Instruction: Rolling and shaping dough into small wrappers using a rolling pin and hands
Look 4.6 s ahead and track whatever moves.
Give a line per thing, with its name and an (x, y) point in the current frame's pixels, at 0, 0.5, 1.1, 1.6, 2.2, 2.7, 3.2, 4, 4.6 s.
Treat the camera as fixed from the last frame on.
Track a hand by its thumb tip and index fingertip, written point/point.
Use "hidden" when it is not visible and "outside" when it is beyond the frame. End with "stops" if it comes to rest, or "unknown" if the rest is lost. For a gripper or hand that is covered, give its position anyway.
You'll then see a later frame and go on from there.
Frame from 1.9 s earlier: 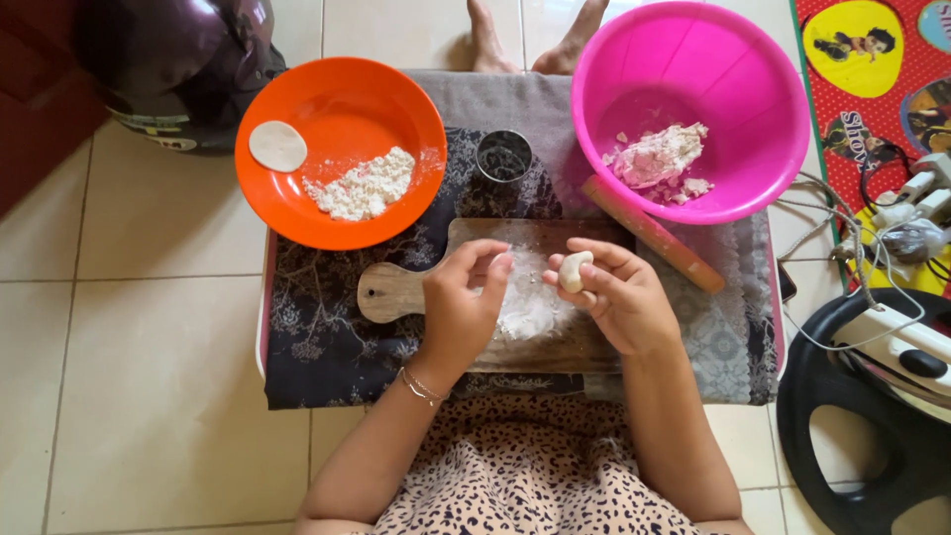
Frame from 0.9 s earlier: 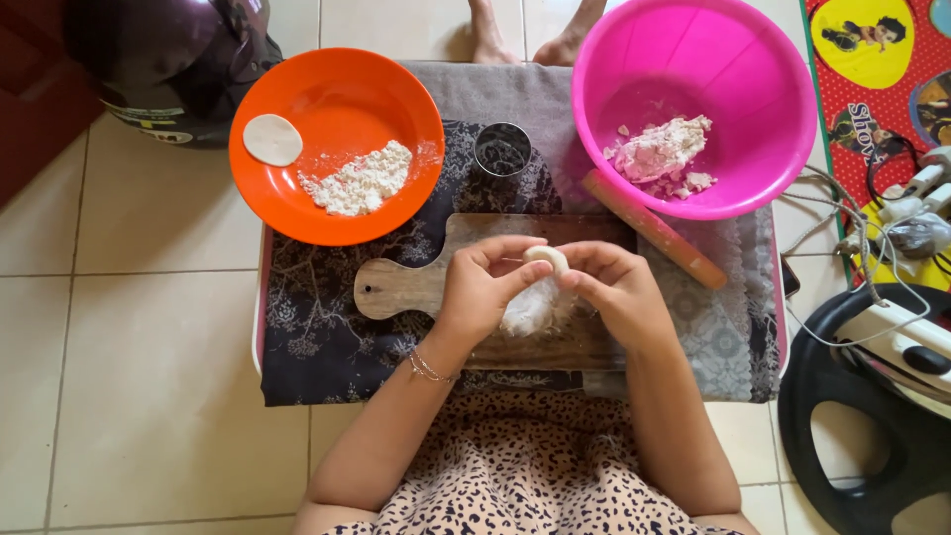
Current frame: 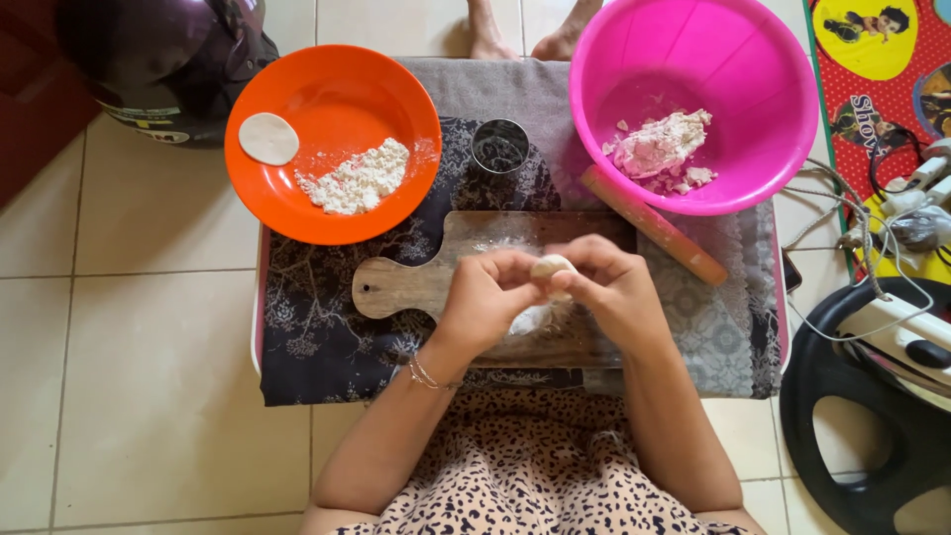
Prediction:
small white dough piece: (551, 272) (543, 272) (550, 280) (546, 264) (548, 265) (545, 270) (558, 253) (548, 260) (543, 257)
left hand: (556, 287)/(549, 264) (541, 261)/(538, 246) (547, 284)/(539, 262) (547, 279)/(534, 250) (548, 257)/(546, 244) (547, 251)/(546, 237) (551, 267)/(544, 239) (538, 258)/(538, 243) (534, 251)/(534, 237)
right hand: (542, 280)/(547, 266) (569, 263)/(550, 264) (555, 269)/(551, 256) (560, 259)/(554, 253) (553, 272)/(559, 255) (559, 268)/(561, 253) (555, 274)/(562, 259) (562, 259)/(553, 231) (551, 275)/(553, 237)

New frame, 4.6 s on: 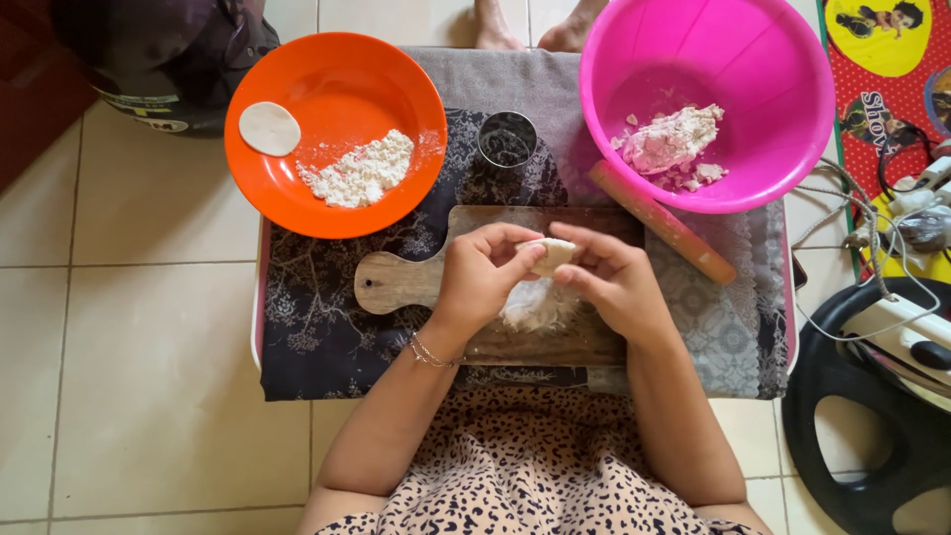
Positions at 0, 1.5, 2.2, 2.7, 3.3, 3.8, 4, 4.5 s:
small white dough piece: (548, 254) (548, 270) (540, 257) (553, 282) (550, 284) (547, 286) (541, 285) (539, 278)
left hand: (539, 247)/(539, 233) (547, 248)/(553, 249) (538, 252)/(545, 240) (548, 273)/(563, 262) (551, 282)/(557, 274) (550, 282)/(569, 270) (529, 264)/(564, 260) (537, 247)/(559, 254)
right hand: (556, 272)/(559, 233) (547, 269)/(553, 253) (560, 269)/(567, 245) (566, 297)/(554, 252) (532, 296)/(538, 260) (559, 288)/(547, 252) (551, 294)/(543, 257) (534, 295)/(540, 258)

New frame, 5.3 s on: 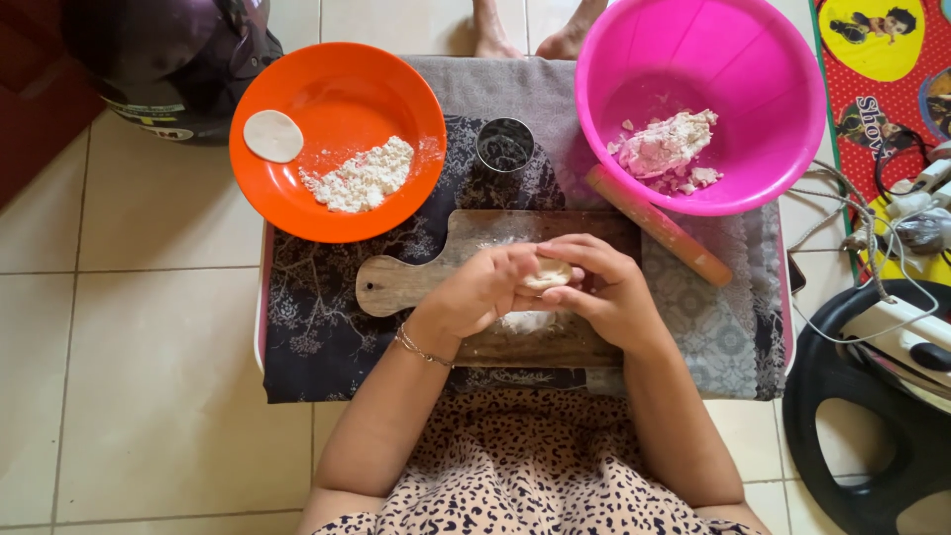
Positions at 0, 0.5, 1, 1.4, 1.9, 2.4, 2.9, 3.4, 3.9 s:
small white dough piece: (547, 275) (551, 267) (556, 268) (553, 298) (544, 300) (536, 302) (601, 262) stops
left hand: (536, 253)/(555, 263) (535, 248)/(545, 241) (538, 267)/(540, 243) (499, 227)/(500, 205) (452, 212)/(466, 193) (447, 217)/(466, 201) (448, 218)/(469, 204) (438, 220)/(473, 209) (441, 221)/(475, 210)
right hand: (538, 295)/(540, 248) (544, 288)/(552, 242) (572, 274)/(557, 246) (573, 290)/(565, 278) (542, 309)/(523, 272) (542, 299)/(539, 271) (612, 239)/(587, 225) (632, 220)/(619, 287) (626, 213)/(575, 262)

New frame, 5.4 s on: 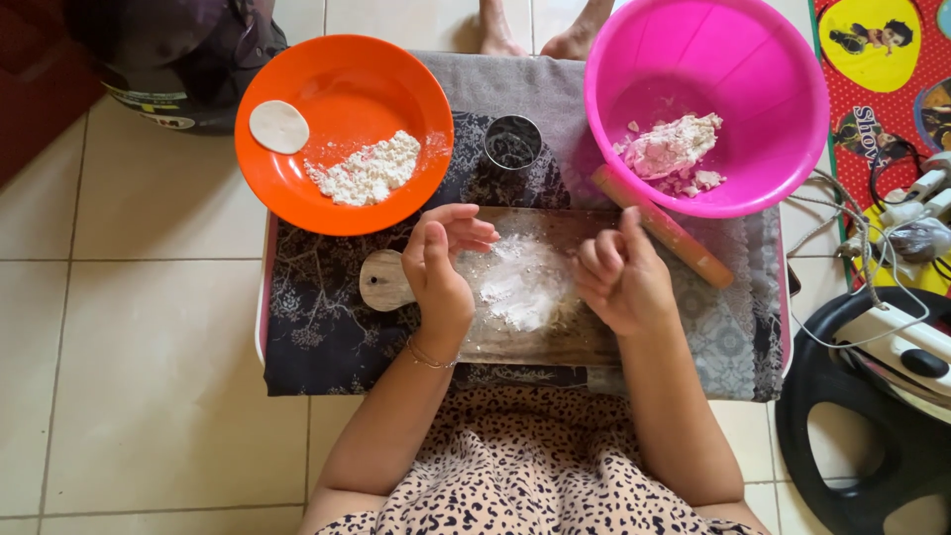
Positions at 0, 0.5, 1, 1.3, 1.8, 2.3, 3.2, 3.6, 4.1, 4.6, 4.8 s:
small white dough piece: hidden (599, 265) (588, 267) (582, 267) (613, 271) (600, 259) (623, 263) (632, 265) (618, 264) (603, 263) (617, 267)
right hand: (638, 210)/(620, 269) (606, 235)/(565, 230) (651, 216)/(623, 279) (595, 241)/(578, 253) (625, 220)/(606, 253) (638, 216)/(596, 244) (646, 216)/(624, 278) (660, 218)/(615, 262) (674, 213)/(645, 276) (603, 246)/(585, 250) (634, 224)/(597, 254)

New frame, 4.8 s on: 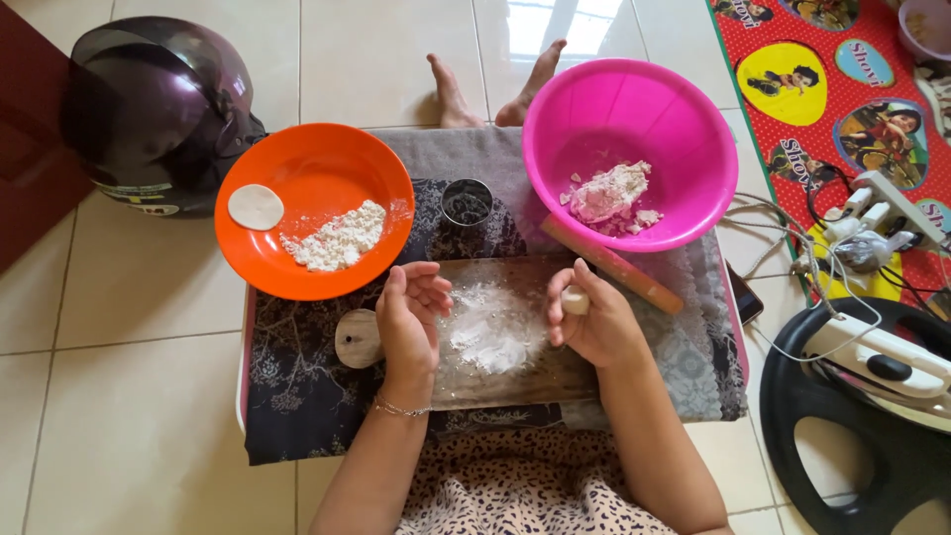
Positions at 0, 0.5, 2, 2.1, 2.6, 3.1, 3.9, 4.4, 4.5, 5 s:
right hand: (583, 261)/(555, 291) (606, 253)/(591, 317) (586, 265)/(563, 286) (575, 276)/(552, 301) (517, 318)/(507, 293) (492, 360)/(502, 306) (502, 320)/(511, 276) (483, 336)/(490, 289) (500, 320)/(510, 270) (494, 379)/(499, 329)

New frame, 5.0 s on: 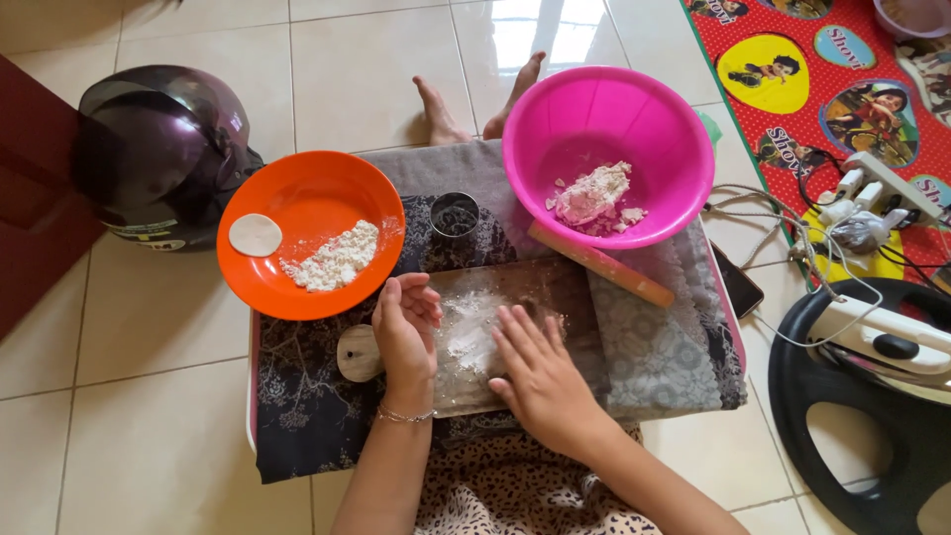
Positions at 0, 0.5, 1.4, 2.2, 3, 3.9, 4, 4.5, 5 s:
small white dough piece: hidden hidden (564, 335) (571, 325) (526, 303) (508, 301) (506, 304) (499, 304) (511, 309)
left hand: (388, 280)/(421, 277) (388, 279)/(421, 276) (390, 280)/(422, 277) (389, 280)/(422, 277) (505, 313)/(499, 283) (504, 318)/(498, 291) (506, 322)/(499, 289) (502, 310)/(495, 294) (512, 332)/(496, 286)
right hand: (490, 381)/(493, 332) (517, 351)/(518, 304) (578, 290)/(557, 319) (578, 285)/(554, 320) (516, 312)/(523, 283) (503, 313)/(510, 297) (505, 315)/(509, 300) (506, 317)/(505, 283) (512, 303)/(513, 292)

